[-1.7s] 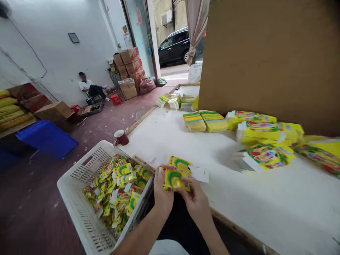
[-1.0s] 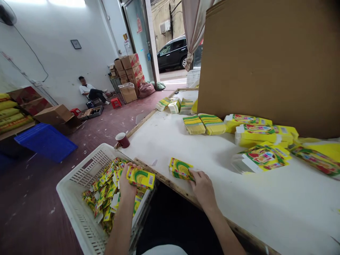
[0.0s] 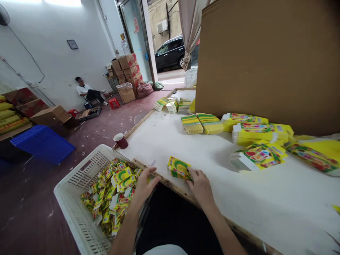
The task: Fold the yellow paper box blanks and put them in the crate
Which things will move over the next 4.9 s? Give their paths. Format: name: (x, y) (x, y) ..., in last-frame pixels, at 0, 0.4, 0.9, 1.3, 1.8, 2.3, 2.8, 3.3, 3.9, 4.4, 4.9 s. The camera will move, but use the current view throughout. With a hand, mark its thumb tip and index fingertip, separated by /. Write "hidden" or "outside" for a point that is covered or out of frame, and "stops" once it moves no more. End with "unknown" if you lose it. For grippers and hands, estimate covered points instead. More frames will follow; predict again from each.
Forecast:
yellow paper box: (180, 168) (180, 166) (157, 180) (172, 182) (179, 185) (180, 196) (171, 176) (164, 184) (108, 190) hidden hidden
yellow paper box: hidden hidden (180, 166) (180, 166) (180, 166) (180, 166) (180, 166) (180, 166) (180, 166) (168, 176) (172, 178)
left hand: (159, 177)/(155, 168) (172, 183)/(170, 175) (151, 168)/(157, 169) (165, 174)/(165, 172) (183, 200)/(179, 174) (185, 208)/(185, 186) (168, 179)/(160, 164) (160, 176)/(163, 171) (155, 175)/(150, 165) (164, 171)/(170, 166) (160, 171)/(166, 168)
right hand: (189, 177)/(186, 168) (187, 178)/(185, 167) (162, 201)/(161, 181) (180, 184)/(175, 178) (184, 189)/(192, 171) (178, 194)/(176, 173) (183, 187)/(181, 173) (168, 198)/(168, 188) (188, 176)/(187, 170) (174, 189)/(177, 185) (174, 188)/(173, 177)

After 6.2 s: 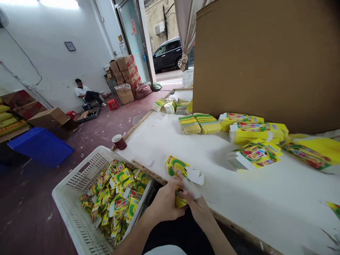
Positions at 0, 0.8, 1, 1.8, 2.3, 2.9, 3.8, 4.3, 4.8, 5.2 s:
yellow paper box: (181, 196) (173, 181) (169, 181) (162, 182) (123, 176) (122, 176) hidden hidden hidden hidden
yellow paper box: (177, 166) (177, 166) (177, 166) (177, 166) (177, 166) (177, 166) (177, 168) (171, 167) (169, 178) (177, 177)
left hand: (183, 206)/(185, 186) (164, 177)/(157, 165) (160, 181)/(158, 167) (159, 174)/(160, 170) (140, 178)/(129, 169) (143, 193)/(145, 182) unknown
right hand: (181, 192)/(178, 173) (180, 190)/(179, 175) (180, 190)/(177, 176) (167, 187)/(169, 180) (187, 177)/(185, 168) (185, 176)/(181, 169) (186, 177)/(181, 170) (180, 180)/(183, 174) (170, 195)/(172, 180) (189, 184)/(186, 181)

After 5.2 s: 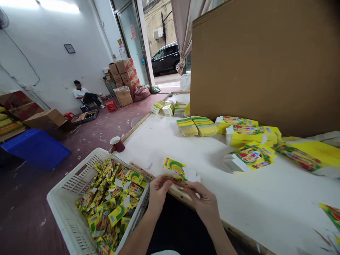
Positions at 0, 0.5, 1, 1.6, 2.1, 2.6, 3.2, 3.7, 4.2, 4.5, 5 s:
yellow paper box: (174, 180) (182, 197) (175, 197) (167, 186) (155, 188) (129, 191) (95, 194) stops
yellow paper box: (175, 167) (175, 167) (175, 167) (175, 167) (175, 167) (175, 169) (174, 169) (161, 180) (161, 183) (171, 184) (176, 190)
left hand: (171, 181)/(169, 174) (188, 212)/(183, 182) (182, 211)/(179, 182) (153, 174)/(157, 171) (148, 176)/(149, 174) (147, 179)/(144, 170) (166, 184)/(166, 179) (154, 174)/(160, 168) unknown
right hand: (186, 187)/(184, 184) (185, 189)/(187, 173) (175, 203)/(170, 184) (174, 198)/(167, 187) (166, 195)/(166, 179) (187, 180)/(182, 172) (185, 179)/(180, 171) (170, 196)/(168, 183) (163, 198)/(164, 182) (180, 185)/(174, 181) (182, 189)/(186, 171)

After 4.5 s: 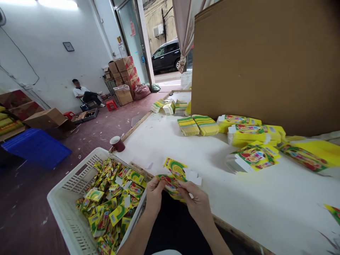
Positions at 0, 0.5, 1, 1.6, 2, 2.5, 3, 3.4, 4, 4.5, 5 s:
yellow paper box: (173, 186) (178, 191) (177, 194) (167, 183) (167, 184) (158, 187) hidden hidden hidden hidden hidden
yellow paper box: (176, 168) (176, 168) (176, 168) (176, 168) (176, 168) (176, 168) (175, 168) (159, 182) (165, 181) (171, 186) (181, 199)
left hand: (165, 178)/(166, 174) (181, 205)/(175, 176) (180, 210)/(184, 190) (158, 175)/(153, 167) (156, 175)/(159, 173) (150, 173)/(149, 171) (144, 175)/(141, 167) (157, 176)/(160, 167) (156, 178)/(162, 173) (175, 200)/(164, 167) (190, 220)/(187, 183)
right hand: (182, 186)/(176, 181) (184, 190)/(188, 171) (175, 202)/(174, 177) (179, 193)/(174, 182) (176, 194)/(171, 182) (169, 193)/(172, 176) (185, 180)/(181, 172) (171, 195)/(171, 185) (168, 194)/(167, 180) (183, 191)/(172, 185) (182, 189)/(177, 175)

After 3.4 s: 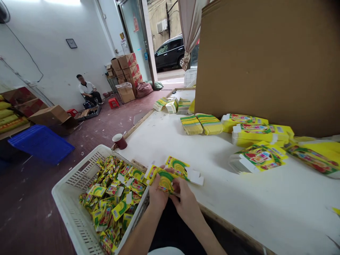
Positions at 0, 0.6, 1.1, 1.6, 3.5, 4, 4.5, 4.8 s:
yellow paper box: (162, 179) (168, 179) (174, 184) (184, 197) (164, 184) hidden hidden hidden
yellow paper box: (178, 166) (178, 166) (178, 166) (178, 166) (178, 166) (179, 167) (168, 176) (169, 177)
left hand: (160, 173)/(163, 165) (159, 175)/(164, 170) (177, 198)/(167, 165) (192, 218)/(189, 181) (152, 175)/(155, 173) (145, 173)/(140, 165) (162, 170)/(163, 164) (165, 176)/(169, 168)
right hand: (173, 193)/(173, 183) (170, 192)/(169, 178) (186, 189)/(175, 183) (185, 187)/(180, 174) (170, 191)/(171, 174) (188, 179)/(184, 170) (177, 190)/(177, 183) (172, 185)/(179, 180)

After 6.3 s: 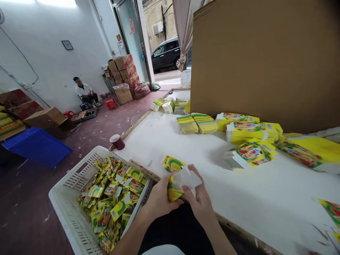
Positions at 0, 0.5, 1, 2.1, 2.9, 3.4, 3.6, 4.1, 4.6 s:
yellow paper box: (177, 187) (178, 194) (169, 178) hidden hidden hidden hidden hidden hidden
yellow paper box: (174, 164) (174, 164) (174, 164) (175, 166) (155, 178) (172, 176) (166, 179) (176, 191) (172, 192)
left hand: (181, 203)/(176, 174) (180, 204)/(181, 181) (165, 177)/(156, 164) (133, 173)/(124, 165) (148, 169)/(155, 170) (158, 176)/(151, 167) (169, 198)/(161, 167) (180, 203)/(177, 174) (175, 198)/(172, 175)
right hand: (183, 187)/(187, 169) (179, 192)/(176, 174) (179, 189)/(175, 178) (182, 177)/(179, 170) (159, 198)/(160, 181) (179, 182)/(174, 175) (177, 189)/(167, 185) (175, 180)/(172, 169) (174, 193)/(167, 177)

